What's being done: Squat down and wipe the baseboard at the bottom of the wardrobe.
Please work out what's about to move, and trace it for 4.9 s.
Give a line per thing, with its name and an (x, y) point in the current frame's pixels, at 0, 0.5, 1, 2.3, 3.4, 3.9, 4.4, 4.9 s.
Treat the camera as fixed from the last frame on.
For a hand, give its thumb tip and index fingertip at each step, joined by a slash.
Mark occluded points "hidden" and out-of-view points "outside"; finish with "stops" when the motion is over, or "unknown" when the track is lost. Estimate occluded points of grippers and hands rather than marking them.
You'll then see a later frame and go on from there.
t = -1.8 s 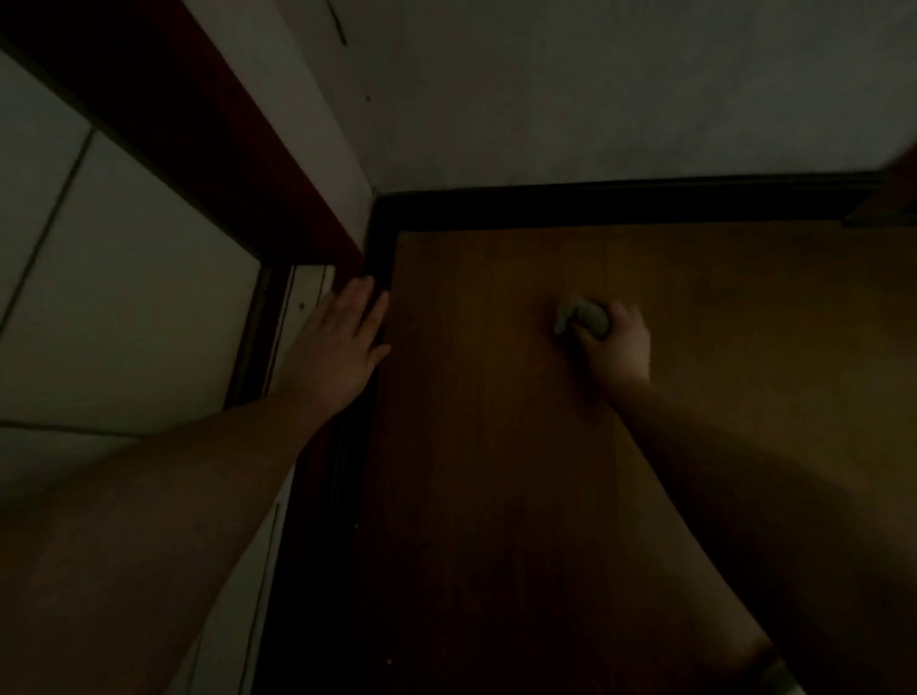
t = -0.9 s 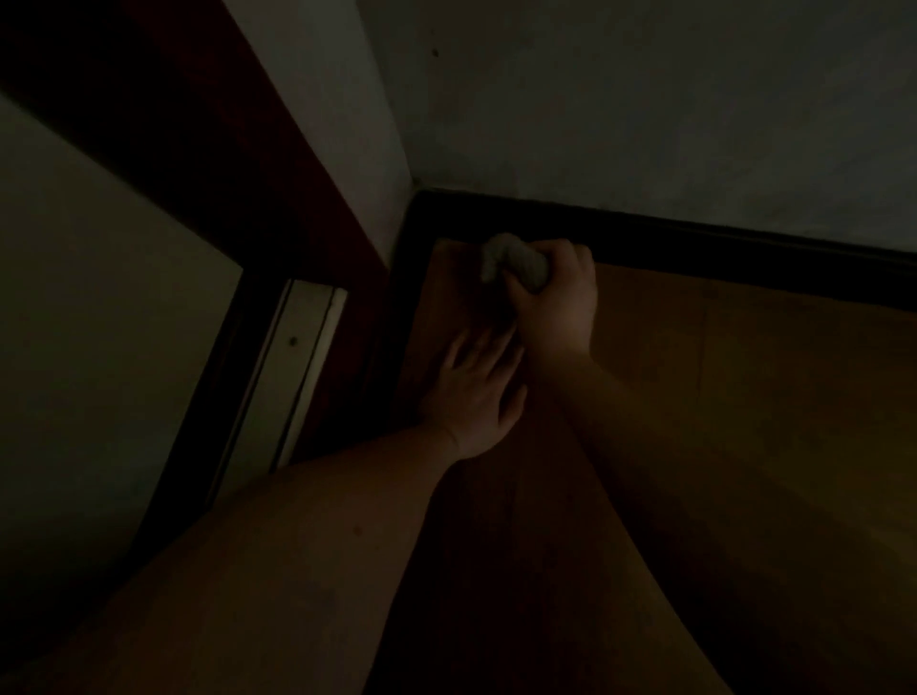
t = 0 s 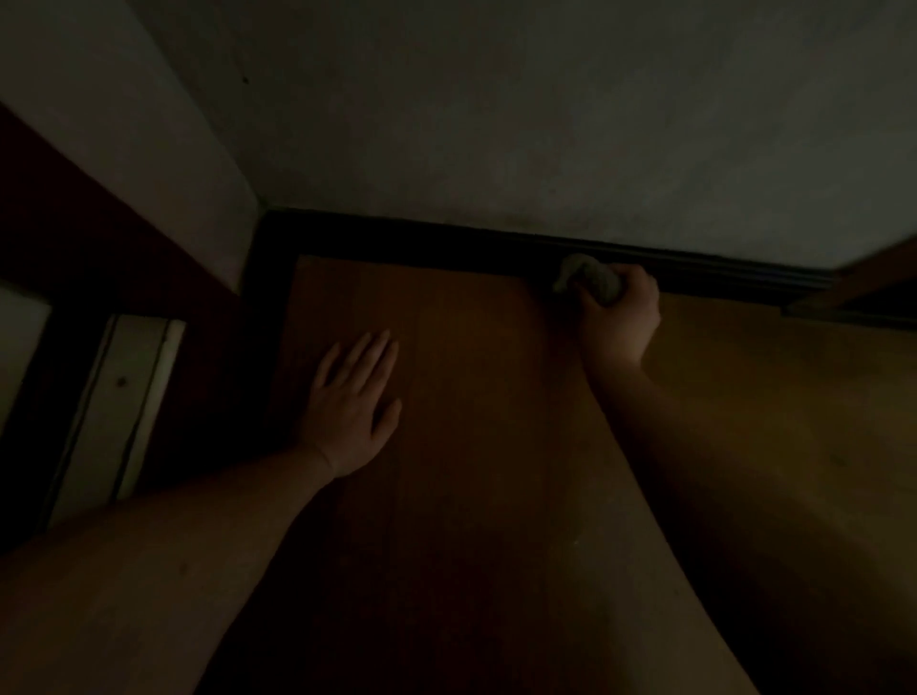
gray textured cleaning cloth: (589, 278) (509, 283) (335, 209) (276, 216) (654, 291) (563, 290) (674, 300) (837, 309)
left hand: (400, 397)/(389, 344) (397, 393)/(392, 343) (398, 400)/(391, 366) (392, 412)/(385, 375) (399, 394)/(389, 344) (504, 400)/(508, 349) stops
right hand: (580, 289)/(599, 278) (507, 303)/(521, 266) (336, 224)/(349, 192) (287, 227)/(292, 199) (635, 299)/(672, 294) (557, 301)/(577, 283) (672, 308)/(692, 294) (837, 312)/(849, 312)

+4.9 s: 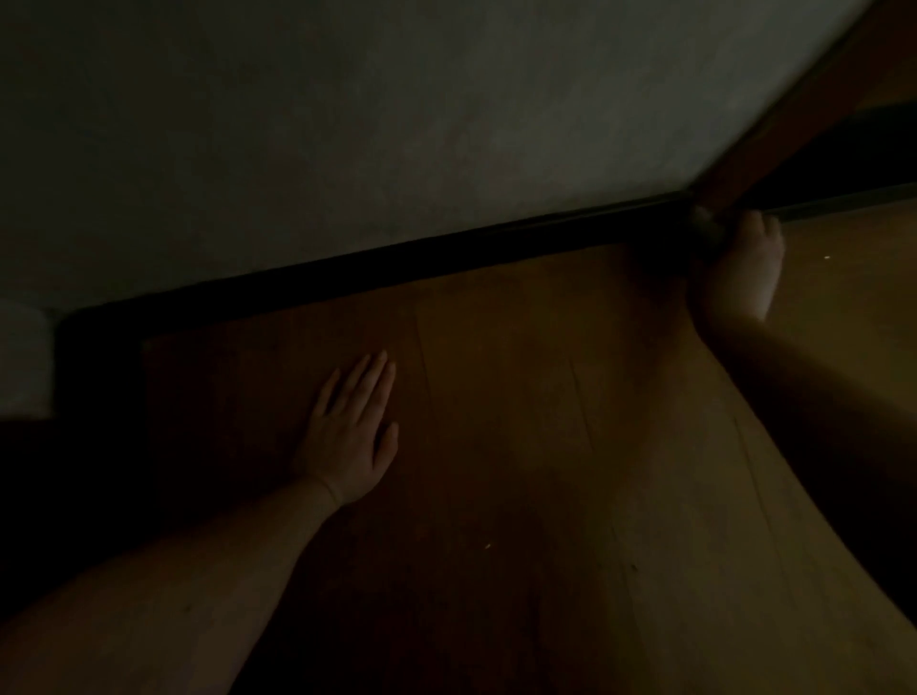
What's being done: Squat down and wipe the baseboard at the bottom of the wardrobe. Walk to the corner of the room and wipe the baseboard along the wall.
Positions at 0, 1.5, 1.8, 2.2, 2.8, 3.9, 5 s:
gray textured cleaning cloth: (704, 229) (470, 261) (384, 263) (692, 203) (669, 252) hidden hidden
right hand: (702, 235)/(718, 229) (461, 275)/(485, 259) (375, 270)/(403, 255) (677, 205)/(712, 195) (670, 264)/(674, 237) unknown

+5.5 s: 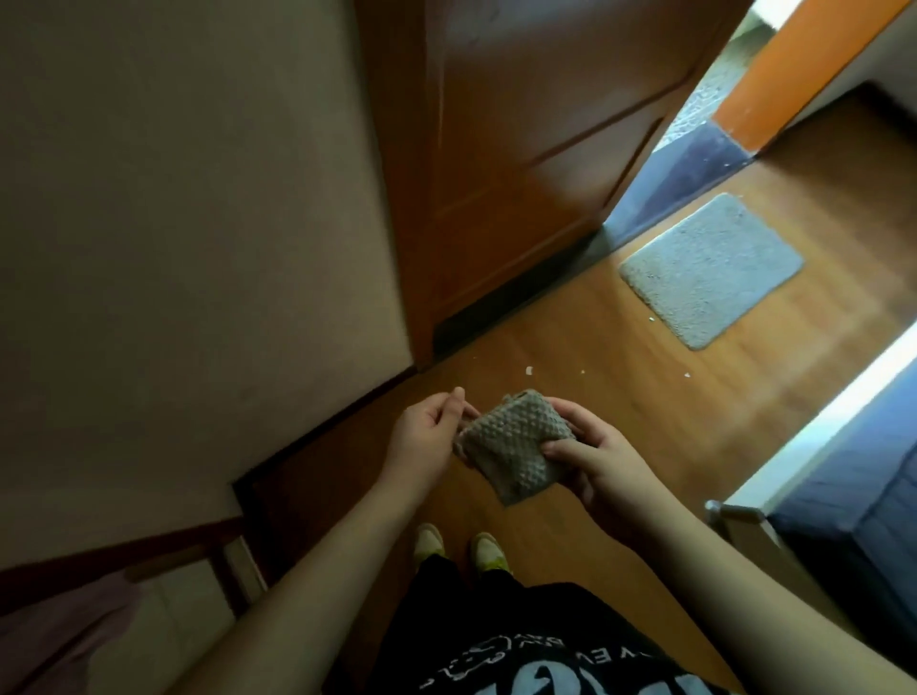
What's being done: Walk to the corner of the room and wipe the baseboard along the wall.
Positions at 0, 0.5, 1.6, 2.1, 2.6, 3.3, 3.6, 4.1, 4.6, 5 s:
gray textured cleaning cloth: (517, 444) (672, 411) outside outside outside outside outside outside outside outside
left hand: (459, 387)/(476, 419) (637, 347)/(649, 356) outside/(908, 168) outside outside outside outside outside outside outside
right hand: (542, 447)/(528, 408) (690, 427)/(702, 384) outside outside outside outside outside outside outside outside

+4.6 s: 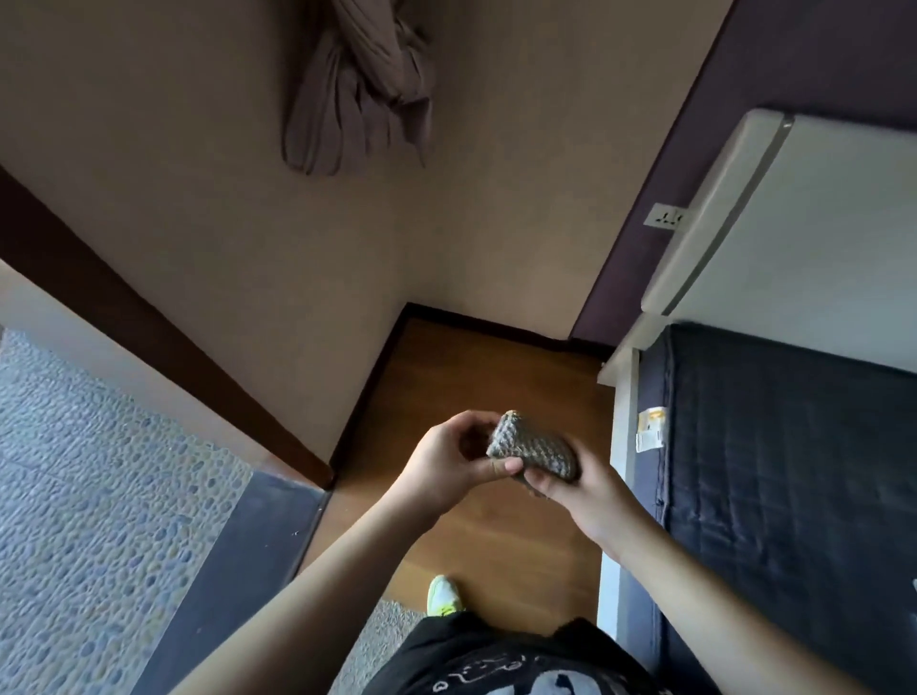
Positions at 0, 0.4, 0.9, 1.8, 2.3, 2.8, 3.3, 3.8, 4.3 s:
gray textured cleaning cloth: (532, 449) (540, 342) (514, 253) (428, 234) (413, 242) (427, 308) (422, 325) (415, 323) (412, 321)
left hand: (526, 466)/(507, 426) (530, 334)/(515, 331) (506, 242)/(491, 249) (418, 235)/(405, 223) (395, 257)/(384, 250) (406, 368)/(395, 365) (421, 395)/(403, 390) (432, 402)/(394, 394) (431, 402)/(394, 392)
right hand: (521, 470)/(527, 434) (534, 349)/(535, 335) (512, 268)/(506, 259) (430, 241)/(420, 244) (415, 246)/(408, 244) (426, 313)/(425, 306) (421, 330)/(421, 320) (415, 327)/(416, 317) (418, 321)/(417, 315)

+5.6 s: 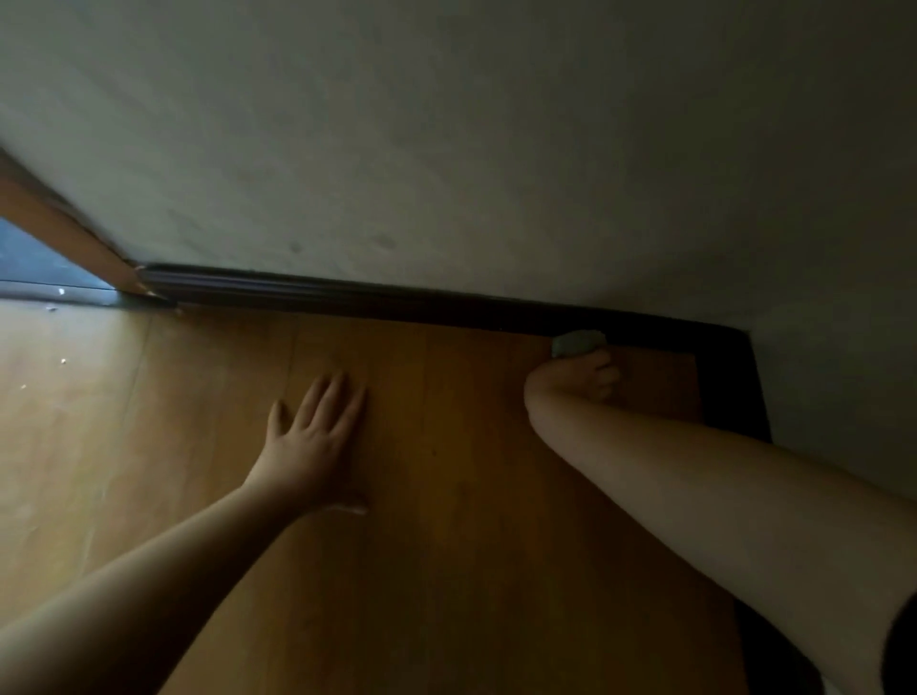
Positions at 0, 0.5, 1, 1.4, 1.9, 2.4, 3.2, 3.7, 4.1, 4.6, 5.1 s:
gray textured cleaning cloth: hidden hidden (311, 319) (269, 315) (108, 334) (315, 345) (695, 365) (708, 337) (597, 329) (665, 329) (516, 324)

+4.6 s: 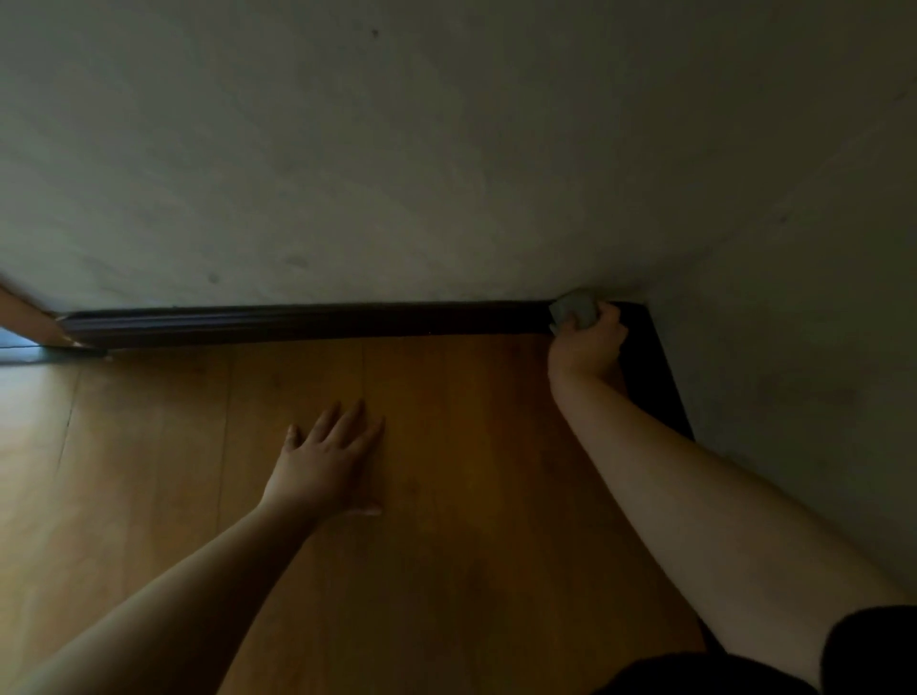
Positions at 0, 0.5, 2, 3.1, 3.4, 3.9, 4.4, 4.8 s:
gray textured cleaning cloth: (573, 311) (439, 325) (166, 335) (311, 328) (416, 326) (568, 309) (487, 331) (625, 361)
left hand: (380, 507)/(378, 409) (377, 507)/(373, 414) (222, 524)/(150, 445) (293, 497)/(275, 416) (379, 466)/(373, 392) (397, 479)/(400, 401) (395, 490)/(424, 407) (449, 476)/(491, 406)
right hand: (570, 316)/(590, 305) (442, 328)/(451, 316) (163, 343)/(182, 323) (308, 328)/(322, 316) (418, 324)/(426, 315) (570, 309)/(584, 298) (485, 330)/(497, 317) (621, 360)/(645, 356)

